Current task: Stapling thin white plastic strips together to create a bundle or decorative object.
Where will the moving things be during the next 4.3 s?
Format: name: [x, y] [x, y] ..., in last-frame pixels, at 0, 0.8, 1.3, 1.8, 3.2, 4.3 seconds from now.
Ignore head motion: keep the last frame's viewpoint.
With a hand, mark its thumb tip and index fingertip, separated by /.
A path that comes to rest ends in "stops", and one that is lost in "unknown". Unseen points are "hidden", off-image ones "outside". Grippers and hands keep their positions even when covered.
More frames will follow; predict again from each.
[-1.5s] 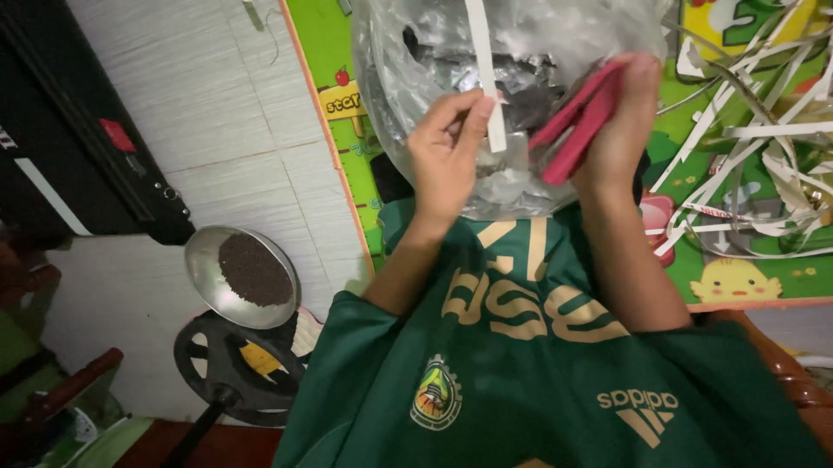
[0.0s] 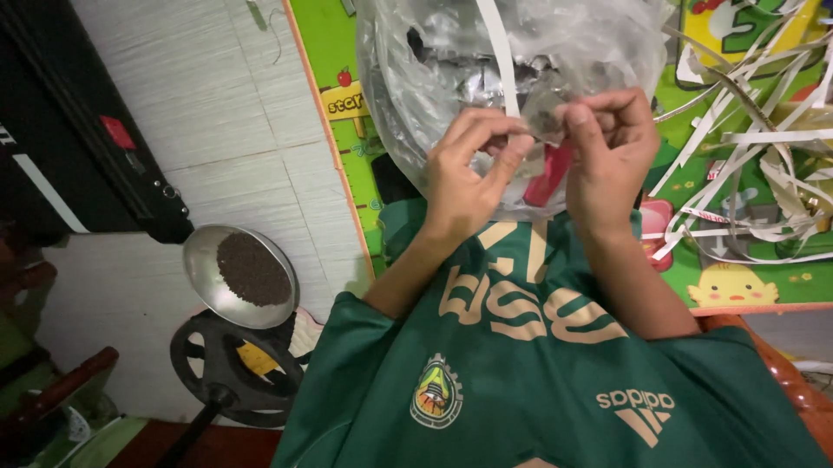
pink stapler: [552, 166] [552, 166] [552, 166] [552, 166] [552, 166] [555, 145]
thin white plastic strip: [502, 55] [494, 67] [495, 68] [524, 69] [527, 83] [513, 84]
small clear plastic packet: [547, 114] [532, 116] [525, 161] [535, 155] [531, 158] [534, 151]
left hand: [529, 143]/[526, 126] [516, 133]/[520, 134] [493, 123]/[518, 121] [527, 145]/[532, 114] [522, 142]/[519, 114] [513, 147]/[510, 125]
right hand: [578, 109]/[588, 105] [532, 154]/[546, 130] [572, 130]/[571, 128] [547, 141]/[557, 136] [535, 144]/[537, 141] [577, 123]/[602, 114]

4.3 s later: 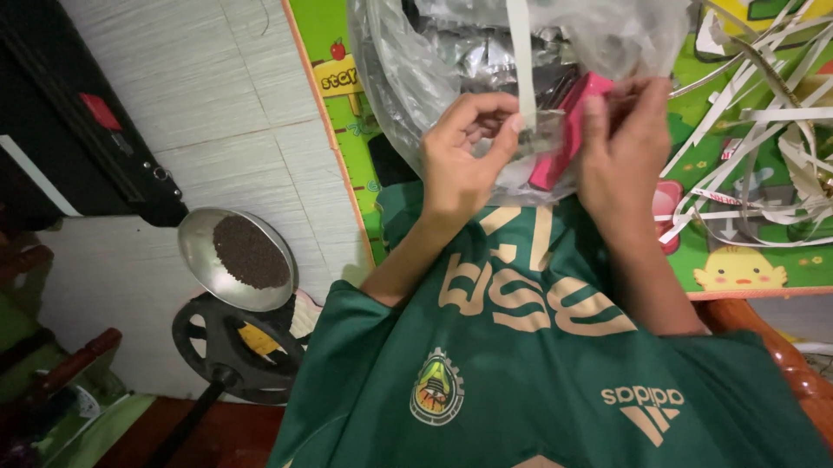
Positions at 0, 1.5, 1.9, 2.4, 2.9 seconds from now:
pink stapler: [570, 130] [643, 108] [641, 109] [640, 101] [644, 95]
thin white plastic strip: [523, 57] [563, 44] [555, 44] [579, 44] [570, 41]
left hand: [521, 128]/[519, 104] [548, 137]/[554, 118] [547, 130]/[548, 114] [546, 123]/[538, 112] [591, 145]/[563, 87]
right hand: [591, 101]/[619, 91] [761, 72]/[684, 65] [761, 77]/[683, 70] [754, 69]/[679, 70] [751, 53]/[675, 62]

